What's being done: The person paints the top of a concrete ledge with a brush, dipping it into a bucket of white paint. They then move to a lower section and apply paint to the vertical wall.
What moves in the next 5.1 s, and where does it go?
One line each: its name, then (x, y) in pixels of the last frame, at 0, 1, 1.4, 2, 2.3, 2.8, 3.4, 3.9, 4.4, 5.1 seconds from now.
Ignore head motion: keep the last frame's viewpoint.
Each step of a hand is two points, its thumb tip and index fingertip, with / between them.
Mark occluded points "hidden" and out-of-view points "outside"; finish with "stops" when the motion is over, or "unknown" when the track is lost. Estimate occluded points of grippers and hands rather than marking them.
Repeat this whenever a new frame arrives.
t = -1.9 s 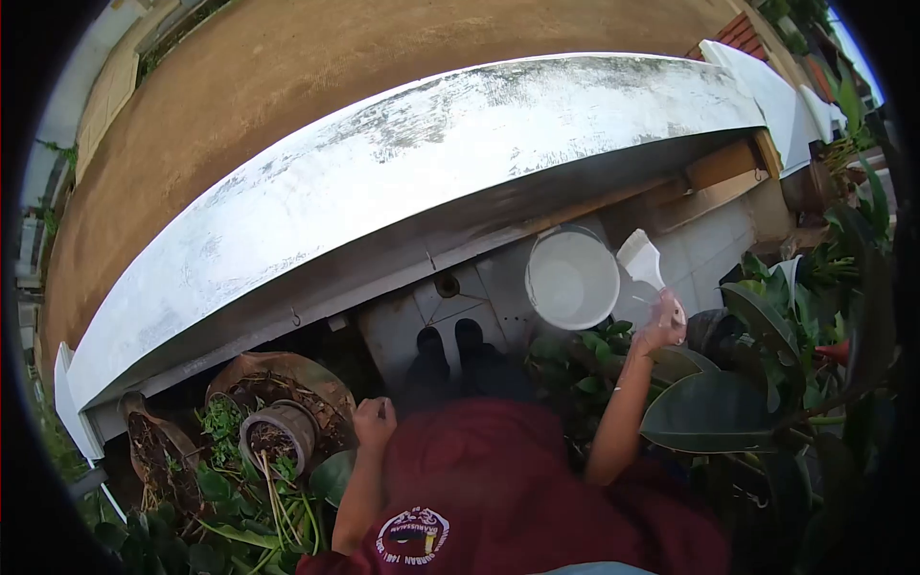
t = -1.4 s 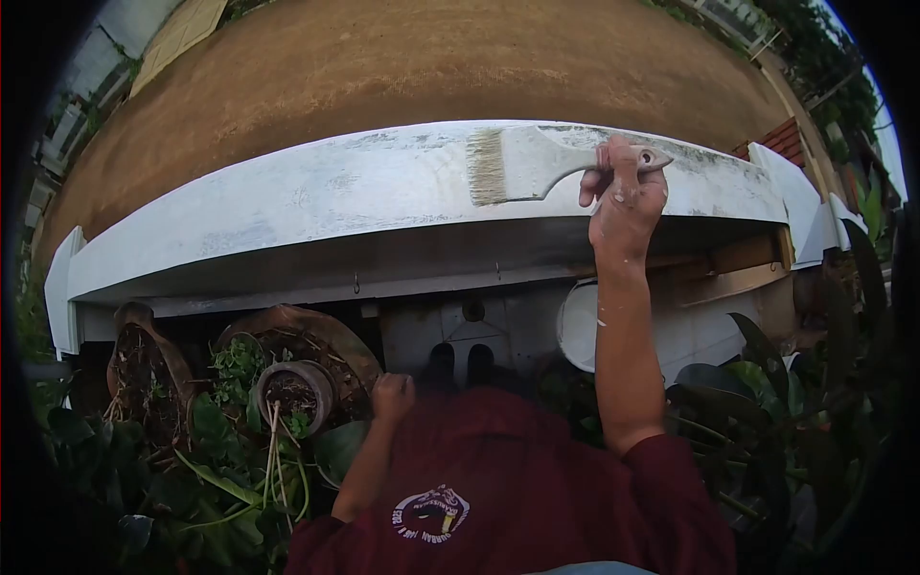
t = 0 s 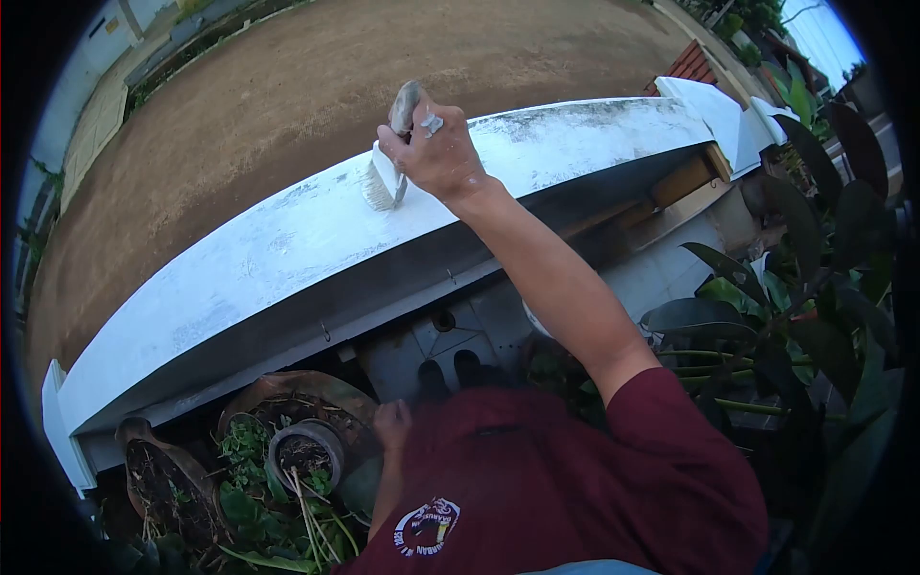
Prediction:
wide paintbrush covered in white paint: (395, 148) (574, 116) (413, 148) (350, 196) (527, 136) (454, 155) (598, 107) (419, 155) (457, 185) (489, 152)
right hand: (384, 135)/(400, 120) (561, 111)/(569, 109) (408, 150)/(424, 143) (344, 189)/(346, 185) (531, 109)/(548, 108) (447, 161)/(453, 151) (583, 98)/(598, 95) (408, 146)/(423, 134) (457, 190)/(466, 183) (482, 151)/(489, 144)

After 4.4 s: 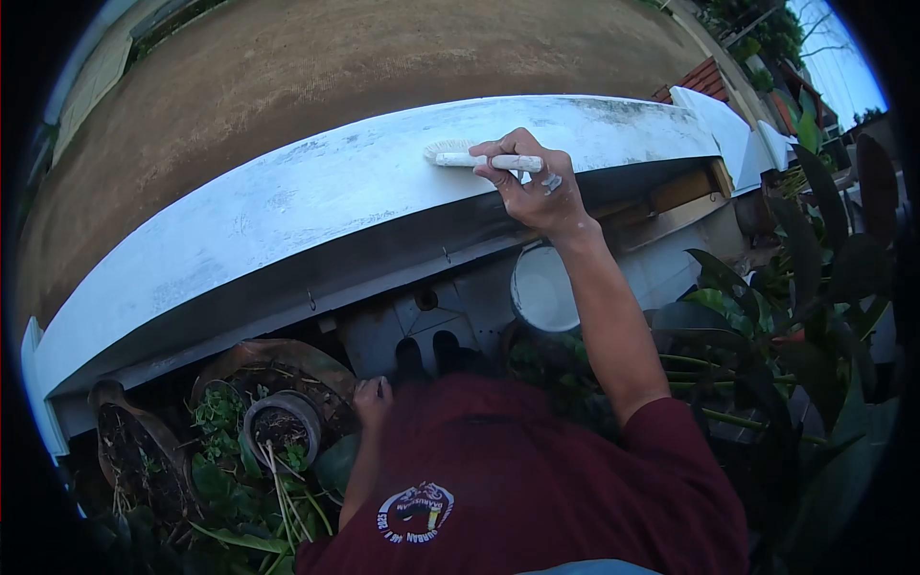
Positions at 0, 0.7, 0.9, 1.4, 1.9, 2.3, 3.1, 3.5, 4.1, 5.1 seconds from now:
wide paintbrush covered in white paint: (482, 160) (513, 132) (273, 169) (569, 92) (367, 151) (498, 127) (659, 200) (588, 283) (548, 292) (600, 295)
left hand: (382, 381)/(382, 382) (383, 381)/(381, 381) (383, 381)/(381, 381) (381, 380)/(381, 381) (382, 382)/(382, 382) (383, 380)/(382, 380) (389, 367)/(388, 365) (424, 271)/(427, 267) (446, 335)/(448, 333) (490, 307)/(483, 267)
right hand: (481, 165)/(491, 158) (506, 130)/(515, 123) (262, 171)/(272, 161) (545, 82)/(549, 73) (360, 133)/(374, 138) (498, 131)/(505, 125) (660, 189)/(666, 188) (586, 277)/(592, 280) (545, 290)/(549, 291) (609, 299)/(603, 297)

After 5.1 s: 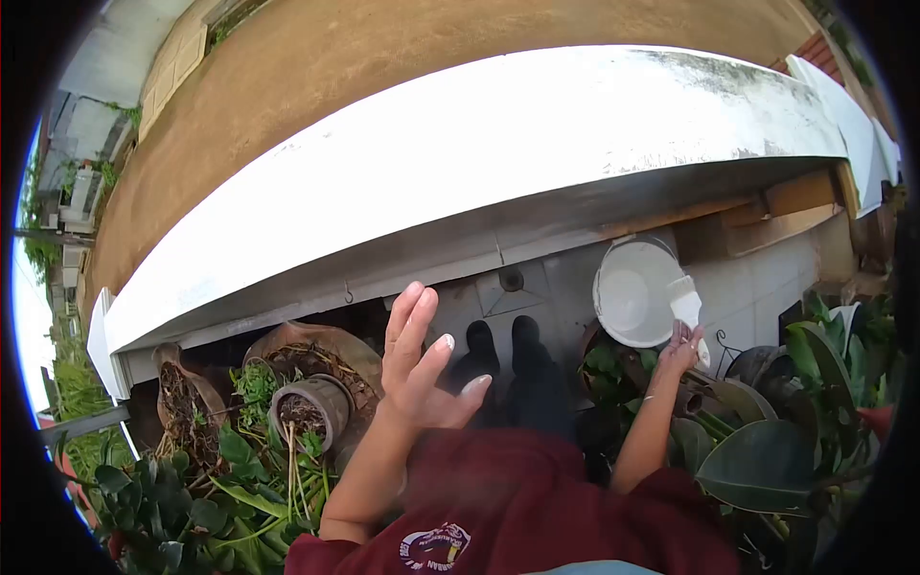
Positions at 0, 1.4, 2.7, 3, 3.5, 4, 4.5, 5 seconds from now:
wide paintbrush covered in white paint: (690, 318) (161, 259) (298, 84) (251, 143) (345, 64) (151, 248) (182, 214) (245, 132)
left hand: (483, 370)/(451, 332) (219, 387)/(194, 371) (221, 387)/(208, 374) (226, 387)/(213, 375) (234, 400)/(225, 390) (233, 392)/(225, 383) (241, 413)/(236, 406) (235, 404)/(231, 397)
right hand: (700, 326)/(694, 320) (153, 256)/(158, 252) (276, 81)/(296, 67) (247, 157)/(246, 146) (336, 80)/(335, 75) (141, 243)/(149, 231) (171, 214)/(179, 201) (228, 128)/(242, 117)

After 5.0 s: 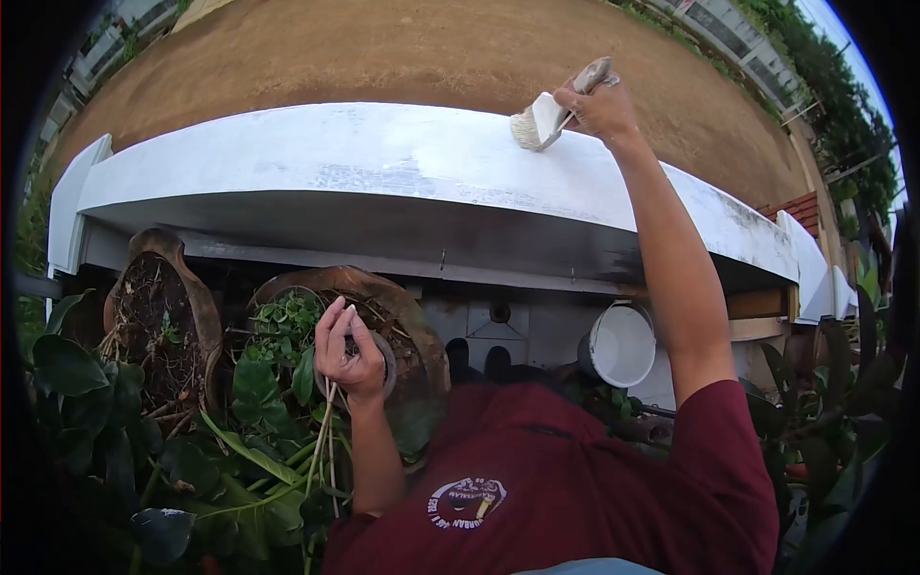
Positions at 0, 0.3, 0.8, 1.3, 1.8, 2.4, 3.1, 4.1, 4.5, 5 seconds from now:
wide paintbrush covered in white paint: (562, 106) (657, 127) (646, 151) (594, 125) (736, 191) (572, 175) (586, 224) (536, 129) (324, 134) (516, 129)
left hand: (351, 319)/(349, 309) (363, 317)/(363, 307) (407, 299)/(408, 286) (431, 301)/(433, 290) (388, 326)/(387, 315) (389, 327)/(388, 315) (385, 325)/(385, 313) (355, 351)/(352, 342) (362, 339)/(360, 329) (347, 343)/(345, 334)
right hand: (555, 93)/(563, 95) (644, 125)/(649, 126) (648, 139)/(649, 142) (595, 135)/(594, 132) (734, 178)/(739, 178) (570, 163)/(576, 169) (581, 218)/(582, 218) (526, 116)/(533, 119) (315, 128)/(331, 124) (503, 119)/(516, 118)

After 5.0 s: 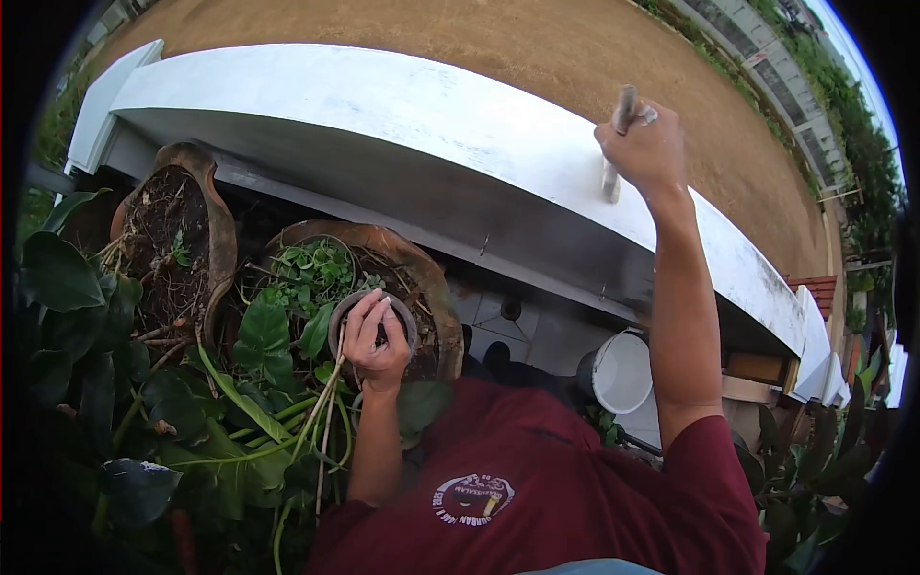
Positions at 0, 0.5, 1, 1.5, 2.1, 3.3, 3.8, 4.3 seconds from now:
wide paintbrush covered in white paint: (617, 142) (524, 130) (417, 87) (737, 203) (563, 89) (772, 244) (552, 97) (680, 162)
left hand: (384, 309)/(384, 299) (379, 315)/(379, 304) (400, 297)/(401, 286) (388, 302)/(388, 290) (403, 306)/(404, 294) (534, 197)/(542, 163) (589, 115)/(566, 56) (666, 175)/(671, 140)
right hand: (608, 129)/(618, 131) (520, 111)/(537, 120) (413, 75)/(432, 78) (735, 189)/(743, 191) (562, 76)/(571, 79) (770, 225)/(774, 231) (550, 84)/(556, 89) (688, 181)/(680, 171)

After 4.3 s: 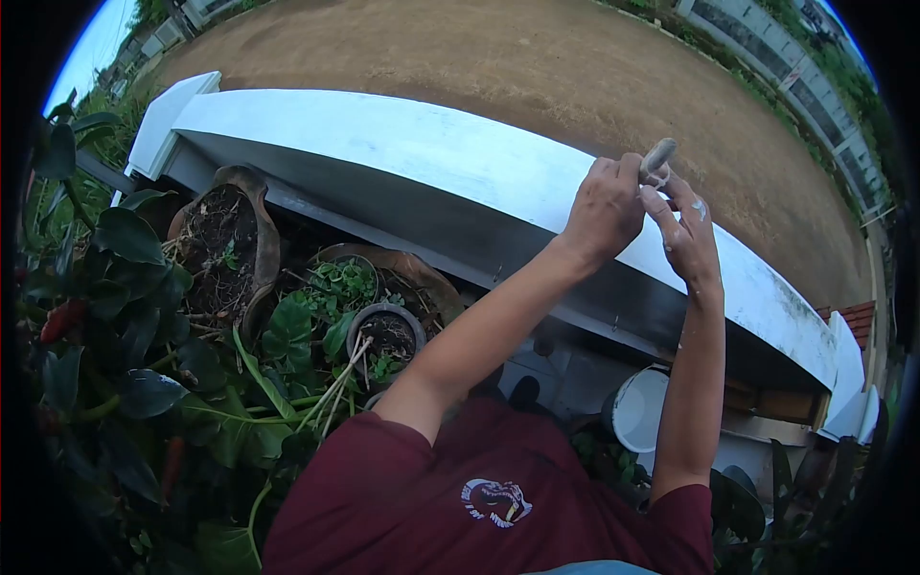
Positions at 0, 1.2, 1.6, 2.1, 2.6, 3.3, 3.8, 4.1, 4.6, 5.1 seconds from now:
wide paintbrush covered in white paint: (643, 172) (354, 121) (484, 119) (348, 86) (489, 108) (720, 200) (312, 106) (701, 249) (474, 155) (555, 207)
left hand: (633, 188)/(632, 152) (356, 122)/(353, 118) (498, 106)/(485, 113) (355, 84)/(345, 79) (496, 91)/(478, 101) (729, 205)/(721, 198) (323, 94)/(309, 88) (707, 254)/(707, 248) (484, 138)/(463, 147) (556, 208)/(570, 197)
right hand: (646, 189)/(647, 182) (694, 349)/(692, 339) (697, 329)/(695, 317) (704, 374)/(704, 364) (711, 380)/(711, 372) (701, 390)/(702, 382) (696, 385)/(696, 376) (704, 396)/(704, 387) (697, 394)/(697, 386) (699, 387)/(699, 380)

